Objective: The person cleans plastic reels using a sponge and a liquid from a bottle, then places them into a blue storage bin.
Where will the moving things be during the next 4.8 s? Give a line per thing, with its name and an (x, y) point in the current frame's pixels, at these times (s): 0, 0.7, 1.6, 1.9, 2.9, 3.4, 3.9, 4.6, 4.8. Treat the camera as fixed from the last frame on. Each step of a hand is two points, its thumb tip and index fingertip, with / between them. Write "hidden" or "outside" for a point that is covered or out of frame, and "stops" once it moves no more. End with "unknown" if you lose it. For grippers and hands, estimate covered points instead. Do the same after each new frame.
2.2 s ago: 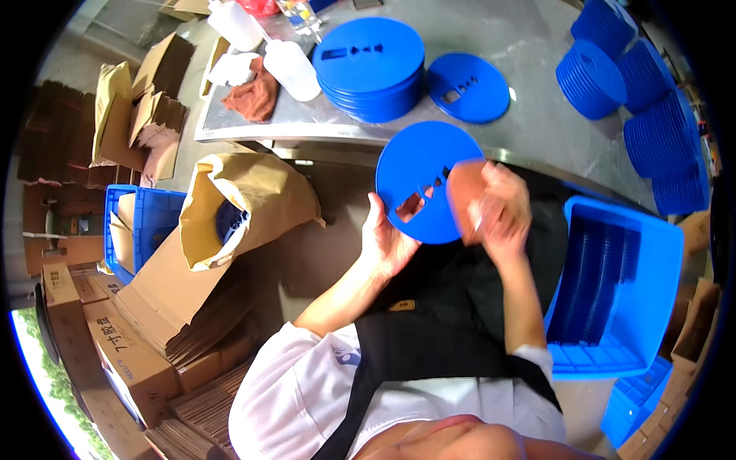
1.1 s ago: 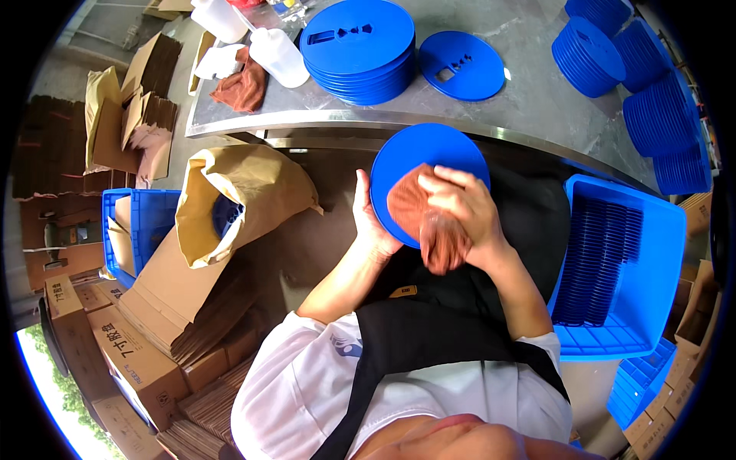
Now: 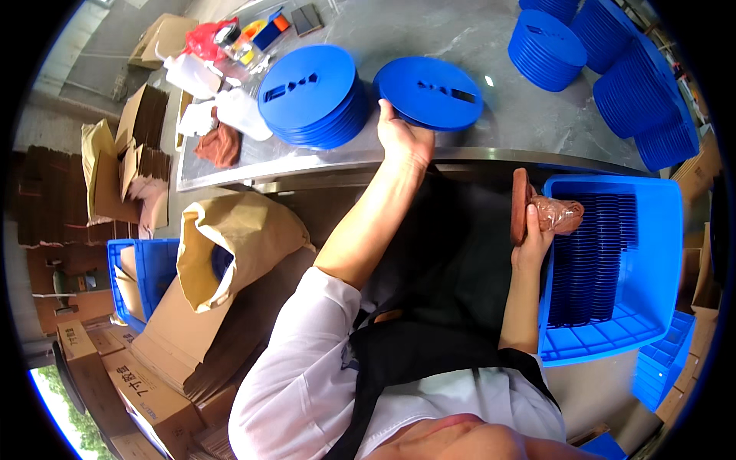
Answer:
brown cloth-wrapped sponge: (536, 210) (580, 180) (597, 86) (585, 154) (455, 245) (381, 268) (492, 180) (324, 321) (337, 230)
blue plastic reel disc: (428, 93) (417, 105) stops
stack of blue plastic reel discs: (547, 49) (547, 49) (555, 50) (534, 113) (443, 218) (423, 208) (410, 220) (407, 204) (417, 203)
blue plastic reel disc: (553, 37) (553, 37) (561, 49) (543, 113) (441, 214) (419, 208) (402, 202) (335, 251) (345, 256)
left hand: (378, 99)/(403, 80) (410, 137)/(378, 117) (518, 42)/(513, 30) (493, 121)/(482, 89) (404, 252)/(386, 207) (365, 241)/(376, 215) (381, 236)/(372, 207) (372, 229)/(363, 199) (346, 222)/(351, 204)
right hand: (531, 207)/(536, 195) (598, 185)/(589, 162) (615, 98)/(604, 80) (609, 165)/(593, 136) (462, 243)/(470, 228) (399, 259)/(388, 248) (488, 178)/(485, 165) (334, 309)/(324, 299) (344, 241)/(333, 219)

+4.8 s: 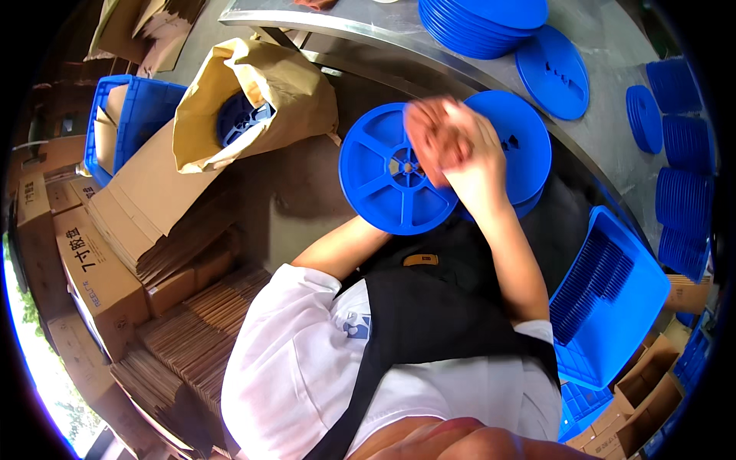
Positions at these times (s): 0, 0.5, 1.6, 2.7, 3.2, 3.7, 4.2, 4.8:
brown cloth-wrapped sponge: (436, 139) (520, 156) (562, 169) (472, 226) (470, 210) (450, 195) (577, 187) (372, 156)
stack of blue plastic reel discs: (499, 155) (489, 165) (488, 173) (497, 159) (492, 169) (498, 172) (491, 182) (495, 182)
blue plastic reel disc: (403, 168) (392, 175) (375, 171) (388, 181) (375, 191) (365, 180) hidden hidden
blue plastic reel disc: (498, 147) (490, 156) (490, 159) (402, 168) (387, 180) (369, 172) (383, 172) hidden
blue plastic reel disc: hidden hidden hidden (497, 157) (493, 167) (500, 169) (496, 161) (400, 176)
left hand: (420, 134)/(426, 117) (454, 177)/(443, 128) (449, 170)/(458, 139) (447, 158)/(448, 128) (447, 168)/(447, 141) (447, 175)/(455, 150) (450, 171)/(459, 155) (458, 170)/(458, 138)
right hand: (433, 155)/(444, 127) (516, 164)/(532, 151) (557, 165)/(562, 154) (483, 216)/(491, 194) (484, 207)/(492, 194) (466, 201)/(467, 185) (567, 178)/(565, 163) (393, 169)/(397, 143)

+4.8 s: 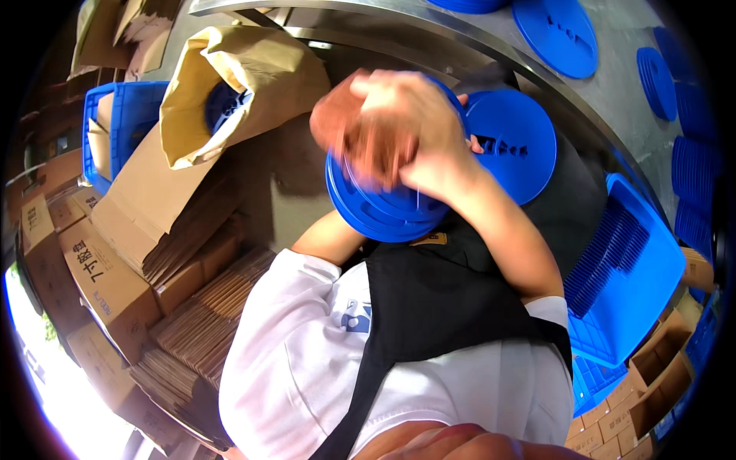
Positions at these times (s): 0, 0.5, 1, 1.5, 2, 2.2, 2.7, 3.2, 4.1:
brown cloth-wrapped sponge: (359, 129) (559, 151) (542, 132) (496, 167) (567, 162) (460, 186) (452, 149) (455, 167) (506, 160)
stack of blue plastic reel discs: (501, 148) (486, 136) (483, 138) (482, 134) (482, 144) (499, 139) hidden hidden hidden
blue plastic reel disc: (397, 147) (382, 143) (376, 160) (367, 148) (381, 148) hidden hidden hidden hidden
blue plastic reel disc: (501, 147) (487, 134) (487, 134) (484, 130) (490, 136) (392, 141) hidden hidden hidden
left hand: (460, 137)/(458, 102) (440, 140)/(442, 106) (437, 138)/(441, 105) (437, 138)/(443, 107) (445, 136)/(446, 97) (448, 139)/(441, 95) unknown
right hand: (384, 141)/(385, 113) (538, 148)/(557, 138) (529, 136)/(549, 121) (505, 163)/(511, 154) (555, 152)/(543, 128) (450, 184)/(465, 165) (459, 154)/(469, 127) (475, 176)/(484, 158) (512, 161)/(518, 148)

